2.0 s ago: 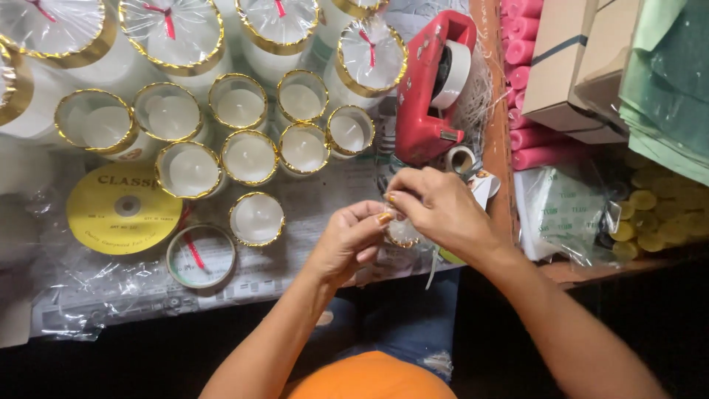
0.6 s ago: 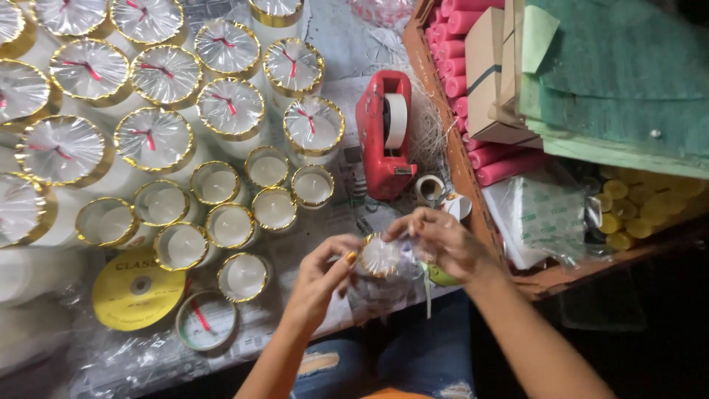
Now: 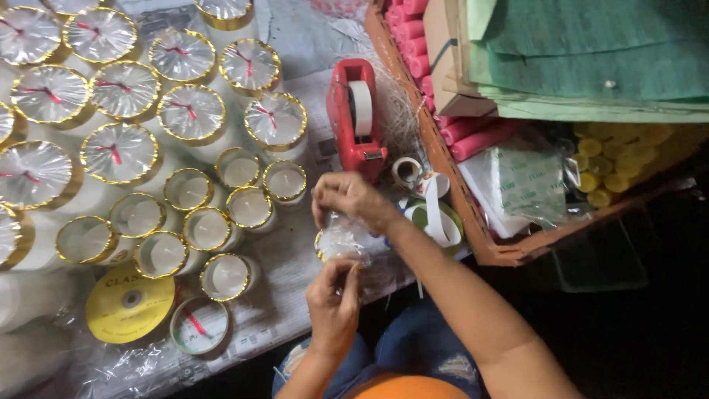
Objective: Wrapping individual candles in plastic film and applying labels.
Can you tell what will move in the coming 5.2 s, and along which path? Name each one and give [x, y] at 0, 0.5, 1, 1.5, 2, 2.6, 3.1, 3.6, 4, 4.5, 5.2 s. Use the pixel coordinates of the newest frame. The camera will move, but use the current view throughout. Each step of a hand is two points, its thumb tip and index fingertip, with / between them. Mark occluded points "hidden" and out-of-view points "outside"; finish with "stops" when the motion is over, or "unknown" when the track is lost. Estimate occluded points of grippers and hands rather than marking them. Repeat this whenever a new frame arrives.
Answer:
blue-handled scissors: hidden [378, 223] [396, 236] [399, 312] [360, 297] [413, 305] [368, 259] [368, 259] [368, 259] [368, 259] hidden
thin green ribbon: hidden hidden [386, 224] [386, 224] [386, 224] [386, 224] [366, 203] [345, 182] [353, 105] [278, 229] [324, 289]
green ribbon spool: [436, 226] [436, 226] [436, 226] [436, 226] [436, 226] [436, 226] [436, 226] [436, 226] [392, 228] [380, 220] [366, 211]
left hand: [356, 270]/[358, 273] [318, 265]/[318, 270] [322, 227]/[318, 231] [311, 256]/[307, 262] [316, 260]/[314, 269] [321, 307]/[307, 311] [320, 325]/[312, 301] [343, 278]/[314, 229] [349, 283]/[321, 231] [298, 230]/[297, 196] [323, 289]/[331, 276]
right hand: [319, 194]/[323, 200] [380, 222]/[399, 215] [397, 241]/[407, 228] [414, 327]/[396, 298] [383, 313]/[362, 304] [420, 324]/[407, 308] [386, 216]/[383, 226] [366, 184]/[366, 181] [361, 108]/[352, 107] [293, 208]/[283, 207] [353, 297]/[345, 292]

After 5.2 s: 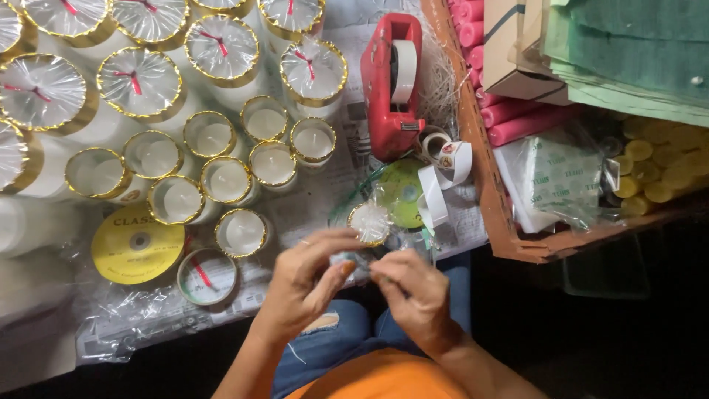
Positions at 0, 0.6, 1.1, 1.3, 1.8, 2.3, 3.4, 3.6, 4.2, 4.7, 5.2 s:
thin green ribbon: [357, 259] [376, 261] [362, 268] [350, 260] [367, 249] [381, 209] [363, 187] [361, 184] [356, 202] [369, 197] [365, 194]
left hand: [351, 259]/[360, 246] [358, 263]/[363, 262] [360, 271]/[371, 262] [344, 267]/[365, 265] [359, 248]/[354, 250] [369, 231]/[378, 230] [346, 208]/[350, 196] [357, 210]/[360, 204] [357, 221]/[353, 212] [359, 211]/[363, 218] [362, 227]/[363, 238]
right hand: [380, 271]/[372, 265] [384, 279]/[384, 276] [371, 269]/[371, 272] [380, 262]/[375, 260] [393, 249]/[388, 249] [391, 202]/[386, 201] [366, 209]/[363, 207] [366, 208]/[364, 208] [373, 209]/[363, 208] [375, 198]/[374, 196] [371, 182]/[368, 181]

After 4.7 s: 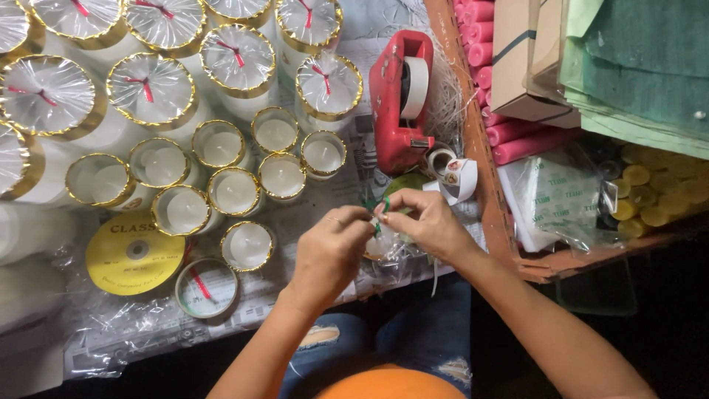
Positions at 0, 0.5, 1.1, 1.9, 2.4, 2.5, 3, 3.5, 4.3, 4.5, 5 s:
blue-handled scissors: hidden hidden [393, 249] [401, 298] [385, 270] [385, 271] [384, 265] [468, 288] [432, 259] [431, 258] [422, 246]
thin green ribbon: [378, 216] [373, 213] [373, 234] [367, 239] [365, 240] [366, 239] hidden hidden hidden hidden hidden
left hand: [368, 230]/[371, 237] [370, 247]/[370, 257] [395, 259]/[365, 199] [357, 237]/[352, 248] [355, 239]/[354, 244] [354, 240]/[353, 245] [355, 240]/[356, 243] [385, 244]/[383, 199] [385, 226]/[385, 231] [384, 226]/[383, 231] [397, 225]/[392, 233]
right hand: [383, 217]/[381, 215] [378, 200]/[375, 199] [395, 268]/[394, 248] [421, 315]/[389, 293] [395, 287]/[375, 273] [395, 286]/[375, 272] [389, 284]/[374, 268] [473, 312]/[460, 284] [440, 273]/[432, 230] [434, 275]/[423, 231] [427, 262]/[414, 227]

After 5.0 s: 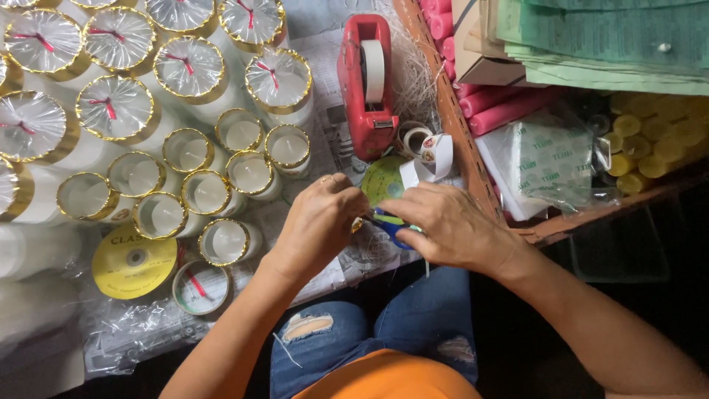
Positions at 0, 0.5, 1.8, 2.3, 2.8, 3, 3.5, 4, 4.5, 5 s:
small gold-rimmed white candle: [354, 222] [349, 222] [366, 136] [342, 89] [318, 43] [309, 24] stops
blue-handled scissors: [385, 222] [388, 229] [438, 220] [444, 207] stops
clear plastic film bag: hidden hidden hidden hidden hidden hidden hidden [622, 161] [587, 176] [581, 236]
left hand: [364, 205]/[359, 214] [353, 198]/[352, 210] [369, 146]/[363, 79] unknown
right hand: [396, 238]/[378, 205] [398, 247]/[381, 205] [445, 228]/[447, 219] [449, 218]/[455, 210] [609, 187]/[610, 175] [610, 205]/[597, 202] [587, 188]/[580, 196] [578, 183]/[601, 189] [616, 170]/[608, 172] [606, 209]/[614, 206]

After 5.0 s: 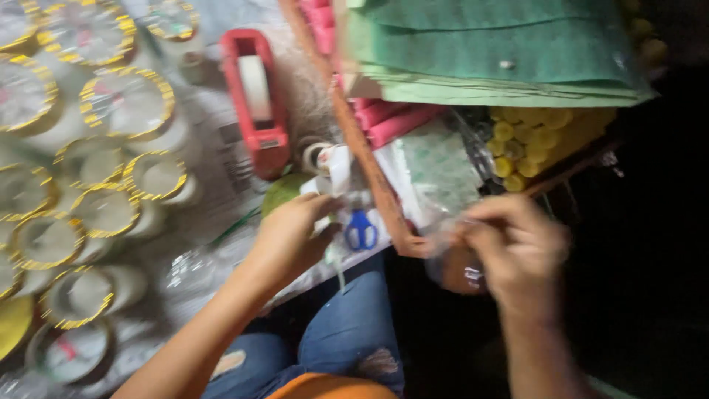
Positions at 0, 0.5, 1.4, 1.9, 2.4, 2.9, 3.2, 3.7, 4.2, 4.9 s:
clear plastic film bag: [452, 253] [333, 289] [236, 288] [284, 233] [306, 255] [262, 302] [237, 308] [228, 297] [205, 315] [258, 272]
small gold-rimmed white candle: [158, 177] [158, 177] [158, 177] [158, 177] [158, 177] [158, 177] [158, 177] [158, 177] [158, 177] [246, 229]
left hand: [334, 236]/[349, 212] [281, 300]/[282, 287] [191, 277]/[179, 242] [241, 334]/[255, 236] [257, 269]/[266, 264] [261, 296]/[246, 326] [232, 302]/[230, 298] [228, 318]/[204, 335] [187, 349]/[199, 332] [243, 264]/[227, 243]
right hand: [470, 224]/[476, 221] [397, 218]/[400, 213] [264, 272]/[255, 270] [308, 224]/[307, 225] [360, 198]/[374, 195] [288, 293]/[290, 302] [250, 307]/[262, 310] [253, 319]/[247, 321] [215, 241]/[196, 215] [282, 252]/[287, 251]

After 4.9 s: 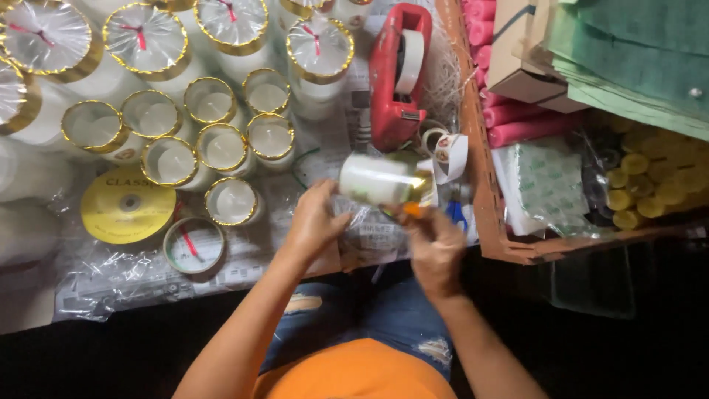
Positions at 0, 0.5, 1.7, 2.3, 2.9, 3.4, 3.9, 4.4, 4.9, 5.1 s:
clear plastic film bag: [360, 227] [364, 224] [371, 187] [376, 157] [388, 199] [357, 228] stops
small gold-rimmed white candle: [382, 182] [370, 213] [355, 193] [362, 199] [369, 204] [380, 227] [360, 228] stops
left hand: [348, 216]/[340, 193] [346, 233]/[350, 181] [317, 179]/[314, 145] [380, 205]/[366, 201] [397, 177]/[370, 201] [291, 214]/[290, 224] [240, 239]/[220, 237] [344, 231]/[339, 231] [336, 228]/[326, 234] [332, 219]/[321, 227]
right hand: [405, 213]/[408, 213] [380, 230]/[374, 230] [420, 172]/[408, 155] [372, 113]/[378, 123] [392, 230]/[407, 209] [437, 231]/[434, 232] [422, 230]/[416, 234] [391, 242]/[399, 207] [387, 226]/[391, 226] [389, 218]/[395, 222]

